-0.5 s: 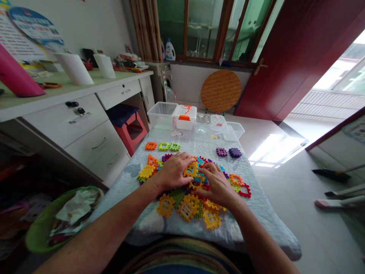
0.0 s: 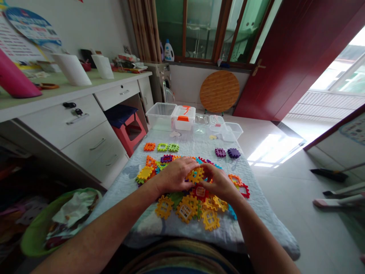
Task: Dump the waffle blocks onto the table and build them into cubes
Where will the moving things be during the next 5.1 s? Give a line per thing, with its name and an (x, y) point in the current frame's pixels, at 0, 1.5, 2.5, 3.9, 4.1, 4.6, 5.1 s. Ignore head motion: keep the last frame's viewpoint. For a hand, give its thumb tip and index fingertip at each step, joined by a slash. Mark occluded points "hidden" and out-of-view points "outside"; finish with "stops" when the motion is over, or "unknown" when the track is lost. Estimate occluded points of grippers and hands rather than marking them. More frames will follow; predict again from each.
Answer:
stack of yellow waffle blocks: (196, 175) hidden (188, 148) stops
right hand: (201, 182)/(198, 171) (229, 160)/(228, 154) (229, 161)/(227, 155) (224, 162)/(221, 159) stops

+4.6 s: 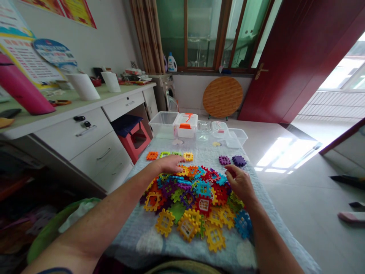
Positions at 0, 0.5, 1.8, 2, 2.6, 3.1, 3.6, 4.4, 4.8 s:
yellow waffle block: (182, 171) hidden (185, 174) (185, 173) (181, 167) (180, 168) (181, 168) (190, 155) (190, 156)
orange waffle block: (192, 172) (192, 175) (201, 187) stops
left hand: (180, 170)/(186, 164) (179, 173)/(184, 168) (185, 181)/(187, 176) (184, 180)/(186, 177) (179, 165)/(184, 164) (179, 175)/(184, 164) (178, 173)/(189, 161) (189, 161)/(195, 147) (188, 161)/(194, 148)

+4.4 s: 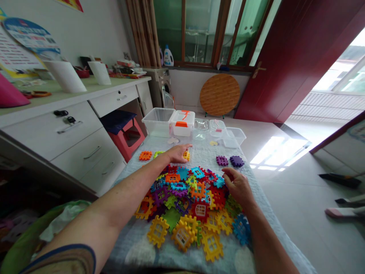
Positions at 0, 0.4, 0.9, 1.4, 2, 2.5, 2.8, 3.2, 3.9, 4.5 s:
orange waffle block: (198, 190) (198, 190) (198, 190) (198, 190) (198, 190) (199, 187) (203, 182) (195, 186) (182, 176) (181, 175)
orange waffle block: (173, 178) (173, 178) (173, 178) (172, 178) (176, 175) (177, 179) (176, 184) (176, 183) (181, 180) (181, 179)
left hand: (186, 161)/(192, 146) (184, 162)/(191, 147) (182, 167)/(184, 162) (174, 184)/(178, 180) (175, 174)/(179, 175) (181, 184)/(183, 176) (180, 192)/(183, 177) (177, 192)/(183, 178) (178, 191)/(183, 179) (180, 188)/(189, 172)
right hand: (225, 175)/(221, 172) (225, 175)/(221, 172) (224, 175)/(221, 172) (223, 176)/(219, 172) (200, 201)/(199, 182) (201, 195)/(202, 182) (207, 189)/(207, 179) (199, 197)/(199, 180) (198, 193)/(197, 177) (200, 189)/(199, 180)

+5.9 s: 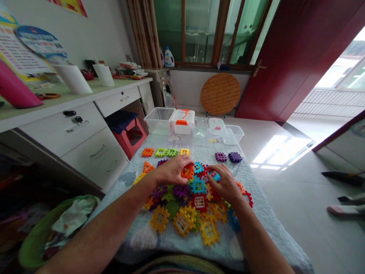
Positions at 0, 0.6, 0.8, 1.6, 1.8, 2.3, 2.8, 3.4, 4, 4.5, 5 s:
orange waffle block: (188, 171) (146, 149) stops
orange waffle block: (187, 174) (146, 150) stops
light blue waffle block: (181, 166) (181, 166) (181, 166) (181, 166) (181, 166) (181, 166) (181, 166) (184, 162) (191, 168) (191, 170) (193, 173)
left hand: (186, 180)/(193, 169) (143, 156)/(148, 146) (145, 155)/(151, 147) (146, 157)/(152, 151) (146, 157)/(152, 151) (149, 155)/(154, 143) (180, 173)/(183, 167) (182, 162)/(186, 160) (188, 173)/(194, 164) (189, 176)/(194, 164) (194, 179)/(197, 168)
right hand: (209, 176)/(206, 171) (210, 174)/(209, 170) (210, 174)/(210, 170) (211, 173)/(209, 170) (210, 174)/(209, 170) (210, 174)/(207, 170) (205, 173)/(197, 168) (204, 177)/(199, 173) (207, 174)/(203, 174) (209, 165)/(209, 161) (202, 174)/(199, 170)

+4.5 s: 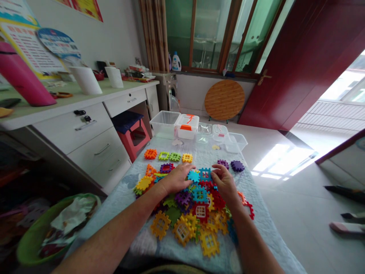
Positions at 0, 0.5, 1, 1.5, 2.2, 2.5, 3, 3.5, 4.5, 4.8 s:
light blue waffle block: (193, 177) (195, 180) (195, 178) (194, 179) (195, 177) (195, 176) (195, 175) (194, 175) (210, 163) (210, 163)
light blue window waffle block: (205, 174) (196, 178) (195, 177) (195, 178) (195, 176) (196, 175) (195, 174) (195, 174) (210, 162) (210, 162)
left hand: (191, 182)/(197, 170) (196, 185)/(199, 175) (193, 183)/(199, 171) (193, 187)/(200, 175) (189, 181)/(200, 175) (192, 182)/(200, 175) (192, 183)/(200, 170) (193, 183)/(200, 165) (159, 169)/(156, 164) (153, 167)/(152, 164)
right hand: (211, 173)/(212, 168) (204, 182)/(201, 177) (205, 185)/(199, 176) (201, 183)/(200, 182) (201, 183)/(200, 178) (203, 181)/(202, 177) (200, 183)/(197, 171) (195, 183)/(195, 173) (213, 168)/(210, 158) (216, 158)/(214, 149)

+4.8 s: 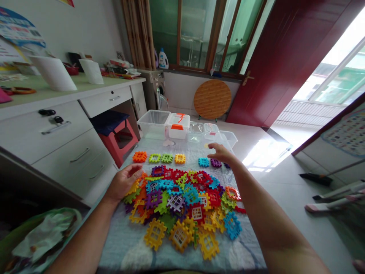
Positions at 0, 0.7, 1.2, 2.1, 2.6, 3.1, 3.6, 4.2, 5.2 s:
solid blue waffle block: (214, 183) (214, 183) (214, 181) (209, 183) (214, 175) (214, 180) hidden hidden hidden
right hand: (209, 157)/(207, 148) (206, 167)/(203, 155) (212, 183)/(211, 176) (211, 178)/(208, 172) (215, 172)/(213, 169) (210, 178)/(208, 179) (206, 177)/(202, 178) (206, 173)/(203, 172) (206, 185)/(203, 172)

